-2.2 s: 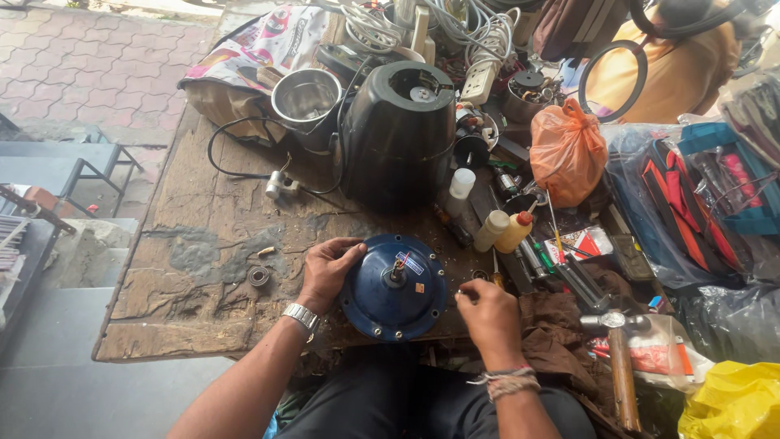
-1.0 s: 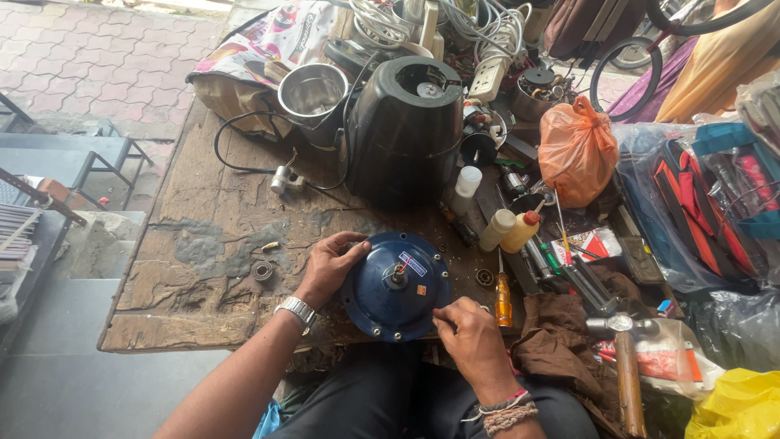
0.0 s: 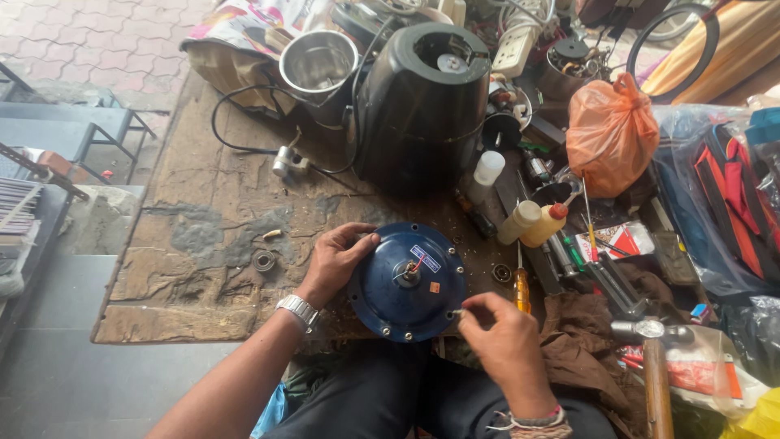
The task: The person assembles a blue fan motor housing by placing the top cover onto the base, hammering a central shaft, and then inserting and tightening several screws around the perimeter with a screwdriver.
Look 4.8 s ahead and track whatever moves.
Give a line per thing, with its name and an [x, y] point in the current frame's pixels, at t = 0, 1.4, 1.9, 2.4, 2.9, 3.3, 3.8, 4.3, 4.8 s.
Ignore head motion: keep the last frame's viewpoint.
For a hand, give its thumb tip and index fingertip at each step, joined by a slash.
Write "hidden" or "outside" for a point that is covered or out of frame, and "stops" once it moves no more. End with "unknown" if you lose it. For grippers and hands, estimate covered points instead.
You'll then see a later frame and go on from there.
right hand: [461, 313]/[465, 302] [472, 314]/[469, 304] [468, 315]/[462, 308] [455, 317]/[453, 311] [452, 319]/[453, 312] [452, 325]/[449, 312] [448, 324]/[452, 319] stops

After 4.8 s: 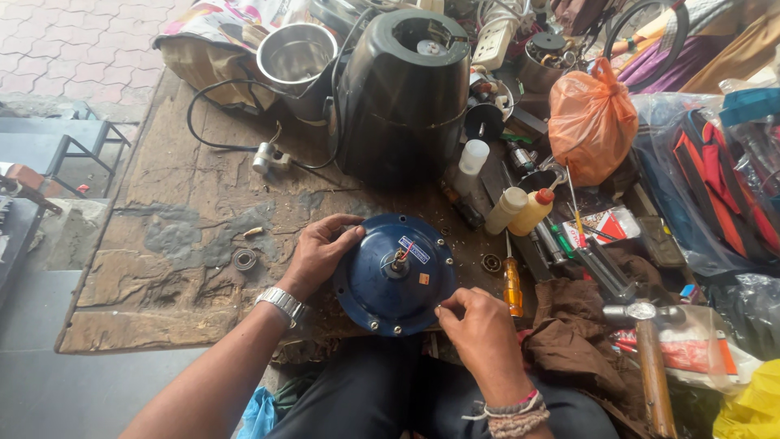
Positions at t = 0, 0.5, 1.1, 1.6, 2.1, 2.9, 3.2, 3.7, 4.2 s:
orange-handled screwdriver: [513, 285] [513, 285] [513, 285] [513, 285] [515, 272] [568, 255] [567, 273] [555, 316] [553, 314]
right hand: [439, 309]/[446, 307] [436, 306]/[454, 296] [438, 306]/[451, 297] [450, 300]/[474, 295] [502, 298]/[524, 278] [564, 258]/[597, 210] [534, 281]/[583, 230] [519, 328]/[589, 278] [520, 325]/[584, 272]

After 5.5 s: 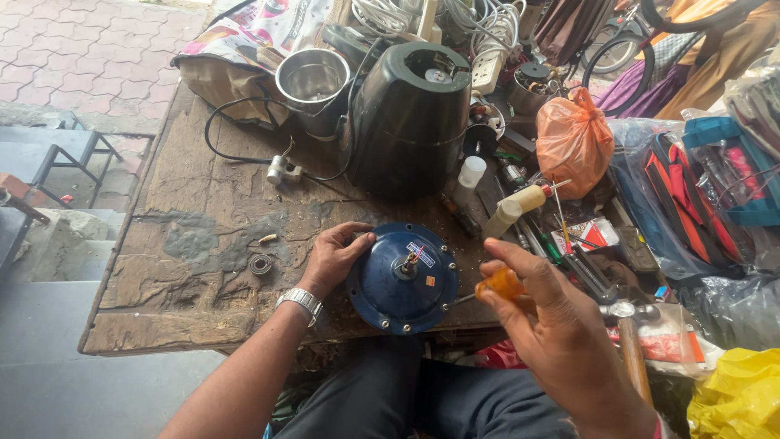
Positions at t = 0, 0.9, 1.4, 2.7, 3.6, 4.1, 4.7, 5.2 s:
blue fan motor housing: [402, 278] [403, 278] [398, 277] [431, 269] stops
orange-handled screwdriver: [501, 287] [545, 246] [478, 269] hidden hidden [500, 285] stops
left hand: [372, 237]/[373, 229] [373, 237]/[374, 229] [370, 235]/[370, 228] [390, 249]/[373, 243] [387, 259]/[375, 251] stops
right hand: [480, 307]/[489, 245] [527, 248]/[558, 226] [477, 303]/[473, 279] [473, 264]/[475, 249] [430, 260]/[454, 247] [430, 264]/[456, 247] [430, 265]/[456, 246] [425, 271]/[457, 239]

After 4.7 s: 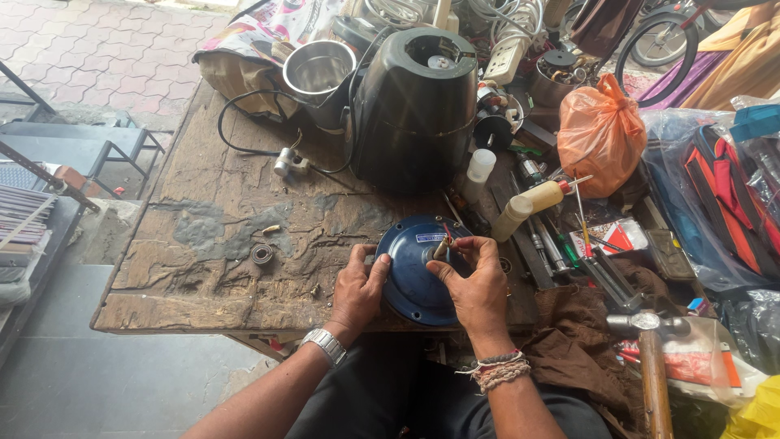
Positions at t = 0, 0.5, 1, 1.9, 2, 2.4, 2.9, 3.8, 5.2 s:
left hand: [386, 255]/[377, 248] [386, 255]/[377, 250] [332, 265]/[325, 245] [400, 221]/[402, 221] [401, 220]/[401, 219] [400, 227]/[396, 217] [389, 233]/[390, 234] [382, 226]/[379, 249] [387, 243]/[391, 246]
right hand: [427, 264]/[458, 246] [423, 270]/[460, 238] [423, 273]/[460, 236] [425, 272]/[455, 239] [425, 272]/[454, 241] [425, 272]/[454, 241] [423, 273]/[451, 243] [420, 273]/[444, 245] [480, 234]/[486, 219]

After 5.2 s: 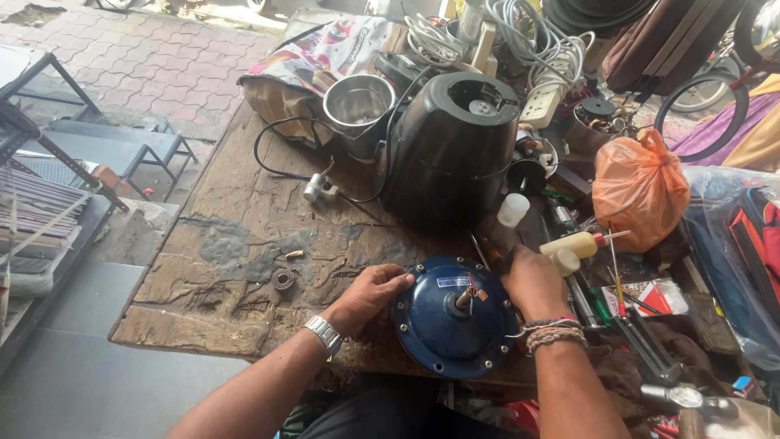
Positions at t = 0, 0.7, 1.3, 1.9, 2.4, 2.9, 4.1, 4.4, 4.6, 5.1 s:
black-handled screwdriver: [500, 259] [554, 259] [533, 205] [500, 221] [490, 222] [467, 214] [450, 210] [452, 211] [453, 209] [448, 214]
right hand: [508, 274]/[515, 259] [537, 264]/[556, 241] [531, 209]/[552, 171] [474, 233]/[507, 181] [465, 235]/[492, 184] [431, 222]/[469, 165] [427, 229]/[461, 164] [428, 226]/[456, 166] [426, 224]/[454, 164] [421, 234]/[451, 169]

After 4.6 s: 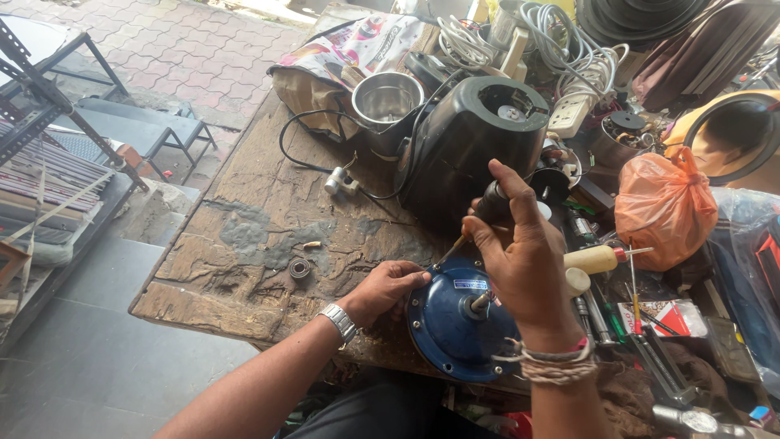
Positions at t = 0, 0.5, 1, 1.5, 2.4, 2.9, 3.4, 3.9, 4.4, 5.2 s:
black-handled screwdriver: [490, 205] [483, 211] [482, 210] [492, 205] [597, 260] [572, 256] [569, 259] [568, 258] [568, 256] [576, 254]
small silver screw: [436, 267] [437, 268] [436, 267] [437, 268] [457, 261] [457, 261] [457, 261] [457, 261] [457, 261] hidden
small silver screw: hidden hidden hidden hidden hidden hidden [410, 292] hidden hidden [408, 309]
left hand: [428, 275]/[430, 277] [428, 276]/[429, 276] [428, 275]/[431, 277] [429, 276]/[430, 278] [400, 264]/[395, 256] [369, 334]/[377, 318] [407, 293]/[407, 285] [411, 294]/[414, 290] [413, 295]/[413, 291] [409, 291]/[410, 312]
right hand: [459, 219]/[491, 162] [451, 230]/[488, 167] [453, 227]/[485, 167] [467, 221]/[496, 162] [560, 258]/[626, 222] [536, 256]/[591, 220] [531, 261]/[585, 225] [529, 261]/[583, 225] [531, 259]/[583, 223] [539, 257]/[594, 219]

